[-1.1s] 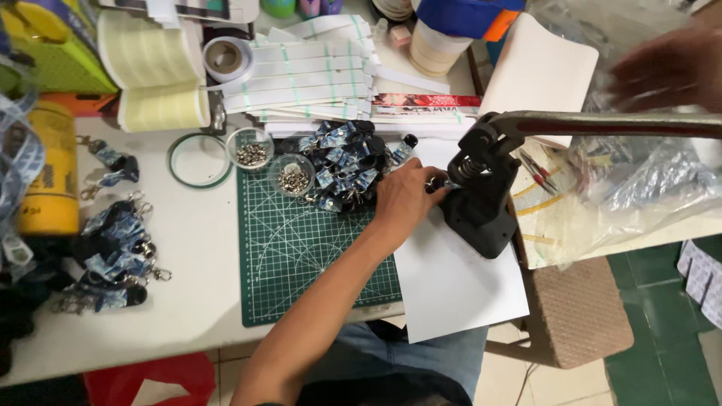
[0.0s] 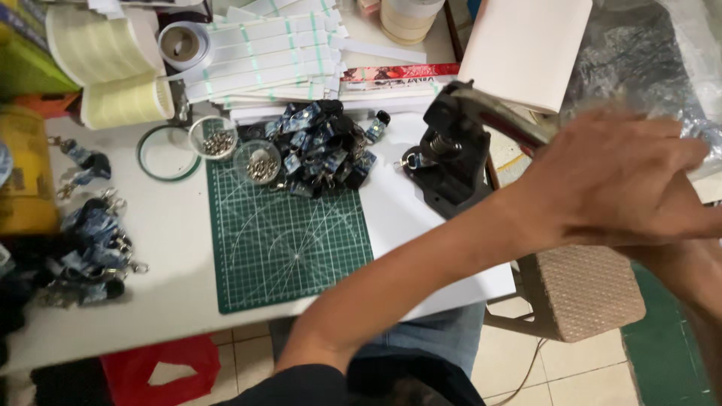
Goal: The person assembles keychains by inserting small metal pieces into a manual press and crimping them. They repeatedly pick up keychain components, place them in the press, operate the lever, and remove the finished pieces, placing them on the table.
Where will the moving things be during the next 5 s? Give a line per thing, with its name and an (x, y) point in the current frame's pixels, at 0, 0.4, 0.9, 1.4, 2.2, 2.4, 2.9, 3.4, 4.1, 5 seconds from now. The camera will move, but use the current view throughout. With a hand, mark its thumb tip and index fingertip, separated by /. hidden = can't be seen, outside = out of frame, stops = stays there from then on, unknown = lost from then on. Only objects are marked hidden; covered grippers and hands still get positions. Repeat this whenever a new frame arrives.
hand press lever: (536, 133) (521, 165) (538, 111) (540, 83) (525, 76) (492, 86) stops
blue strap keychain with black buckle: (88, 173) (88, 173) (88, 173) (88, 173) (88, 173) (100, 166) (129, 150) (154, 136) (210, 185) (293, 197)
left hand: outside/(699, 147) (670, 276)/(634, 222) (389, 125)/(397, 108) (413, 156)/(409, 141) (207, 98)/(195, 80) (105, 154)/(95, 140) (89, 163)/(86, 157) (147, 147)/(144, 144) (212, 200)/(214, 188) (289, 209)/(291, 199)
right hand: (578, 174)/(583, 178) (588, 223)/(597, 210) (528, 118)/(549, 104) (541, 62)/(537, 47) (520, 47)/(520, 42) (484, 50)/(487, 38) (318, 127)/(316, 111) (272, 142)/(284, 139) (283, 124)/(281, 117) (305, 206)/(299, 198)

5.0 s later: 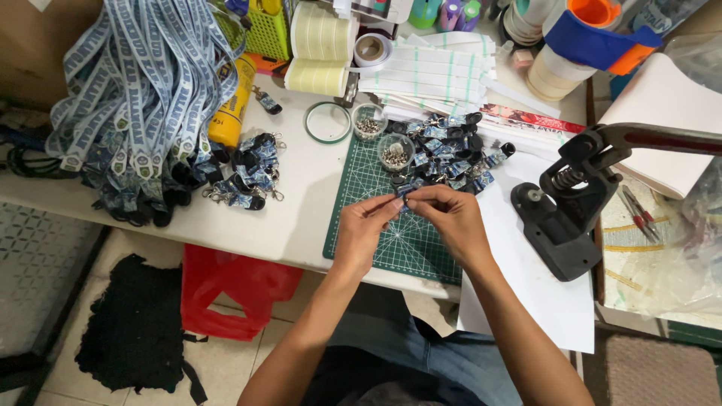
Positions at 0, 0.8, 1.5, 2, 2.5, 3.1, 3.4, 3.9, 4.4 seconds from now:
blue strap keychain with black buckle: (404, 195) (409, 198) (410, 198) (349, 174) (345, 182) (378, 204) (410, 212) (415, 209) (420, 209)
left hand: (399, 203)/(401, 197) (408, 210)/(402, 201) (405, 209)/(402, 200) (346, 188)/(345, 181) (342, 185)/(340, 173) (374, 205)/(370, 191) (405, 213)/(398, 198) (412, 211)/(403, 207) (418, 214)/(408, 213)
right hand: (413, 206)/(410, 198) (414, 208)/(413, 202) (415, 205)/(412, 206) (389, 130)/(384, 121) (376, 124)/(375, 126) (447, 188)/(439, 187) (437, 215)/(432, 211) (435, 214)/(430, 205) (429, 217)/(425, 211)

